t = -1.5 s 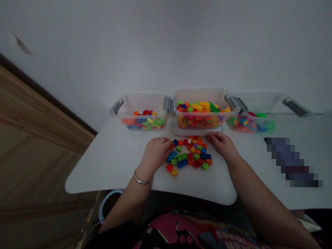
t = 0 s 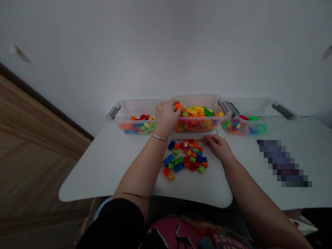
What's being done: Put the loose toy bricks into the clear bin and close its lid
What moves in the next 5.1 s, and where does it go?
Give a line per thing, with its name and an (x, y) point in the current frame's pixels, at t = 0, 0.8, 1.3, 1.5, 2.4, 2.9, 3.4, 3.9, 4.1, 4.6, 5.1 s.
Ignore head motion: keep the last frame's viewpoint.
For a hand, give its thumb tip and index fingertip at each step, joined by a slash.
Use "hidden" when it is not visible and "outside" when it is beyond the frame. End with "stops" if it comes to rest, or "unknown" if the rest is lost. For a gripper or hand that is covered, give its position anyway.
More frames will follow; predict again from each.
yellow square brick: (158, 163) (158, 163) (159, 157) (162, 152) (181, 103) hidden hidden hidden hidden hidden hidden
small yellow brick: hidden hidden hidden hidden hidden hidden hidden (200, 144) (205, 135) (202, 100) (196, 105)
left hand: (178, 108)/(177, 103) (166, 145)/(167, 142) (157, 160)/(161, 158) (161, 154)/(163, 152) (182, 104)/(180, 97) (182, 105)/(182, 97) (173, 143)/(176, 140) (175, 148)/(176, 142) stops
right hand: (205, 138)/(203, 138) (205, 139)/(203, 138) (205, 140)/(203, 139) (205, 139)/(203, 139) (206, 139)/(204, 139) (206, 139)/(203, 138) (203, 145)/(196, 143) (201, 145)/(200, 144) (207, 138)/(206, 138) (202, 102)/(202, 102) (195, 107)/(196, 106)

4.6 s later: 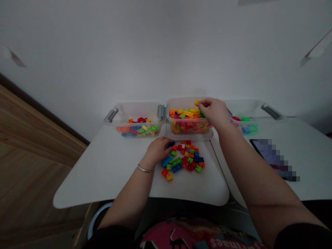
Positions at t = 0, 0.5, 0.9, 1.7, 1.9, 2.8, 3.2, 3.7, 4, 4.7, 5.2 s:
dark blue brick: (170, 145) (171, 144) (171, 144) (178, 146) (180, 145) (201, 107) (204, 108) hidden hidden hidden hidden
right hand: (198, 104)/(198, 105) (191, 109)/(192, 108) (200, 105)/(195, 102) (182, 149)/(180, 144) (184, 148)/(182, 143) (202, 107)/(205, 105) (204, 105)/(205, 104) (196, 144)/(193, 141) (199, 154)/(199, 152) (205, 159)/(199, 157) (206, 161)/(202, 156)

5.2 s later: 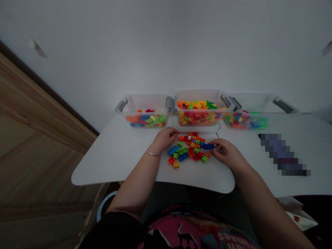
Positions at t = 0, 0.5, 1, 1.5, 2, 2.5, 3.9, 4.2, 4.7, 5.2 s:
dark blue brick: (209, 147) (225, 99) (216, 102) stops
right hand: (212, 150)/(208, 145) (223, 106)/(228, 101) (216, 105)/(221, 103) (215, 106)/(213, 104) (207, 144)/(201, 142) (207, 144)/(207, 143) (219, 103)/(218, 99) (207, 125)/(205, 123) (201, 145)/(199, 141) (204, 142)/(202, 137)

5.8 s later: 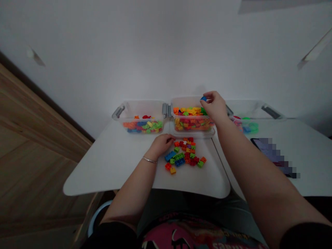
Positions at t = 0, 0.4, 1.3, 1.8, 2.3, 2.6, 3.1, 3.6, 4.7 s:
light blue square brick: (204, 99) (198, 105) (201, 106) stops
red-orange brick: hidden hidden (198, 146) (198, 146) (199, 148) (203, 138) (204, 97) (195, 107) hidden
right hand: (202, 102)/(204, 96) (198, 106)/(198, 106) (200, 143)/(191, 142) (203, 147)/(195, 144) (202, 150)/(194, 146) (202, 140)/(200, 135) (202, 98)/(203, 94) (196, 107)/(196, 106) (198, 144)/(190, 139)

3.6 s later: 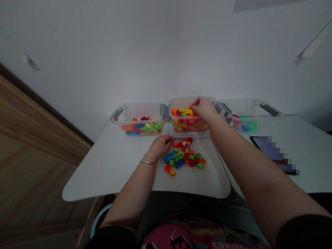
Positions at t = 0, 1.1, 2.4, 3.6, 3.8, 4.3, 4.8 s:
red brick: (189, 140) (190, 140) (199, 107) hidden hidden hidden hidden
right hand: (194, 108)/(193, 107) (197, 144)/(189, 140) (197, 110)/(197, 105) (195, 131)/(191, 127) (190, 142)/(185, 139) (196, 146)/(187, 142) (193, 145)/(190, 140)

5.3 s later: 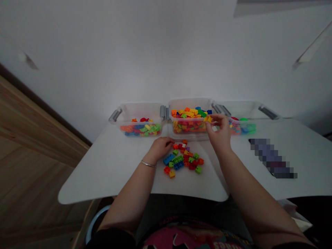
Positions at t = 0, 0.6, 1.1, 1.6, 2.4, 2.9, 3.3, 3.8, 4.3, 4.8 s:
narrow yellow brick: (209, 119) (198, 110) hidden hidden hidden hidden hidden hidden hidden hidden
small orange brick: hidden hidden hidden hidden hidden (189, 143) (197, 144) (200, 130) (188, 102) (187, 110)
left hand: (172, 144)/(175, 144) (173, 145)/(177, 144) (174, 145)/(177, 143) (177, 148)/(182, 146) (177, 146)/(180, 145) (171, 142)/(173, 142) stops
right hand: (207, 122)/(209, 117) (198, 107)/(199, 108) (206, 118)/(208, 109) (187, 147)/(182, 145) (193, 144)/(188, 142) (195, 145)/(187, 144) (196, 146)/(192, 142) (198, 132)/(198, 127) (187, 104)/(187, 100) (190, 105)/(188, 99)

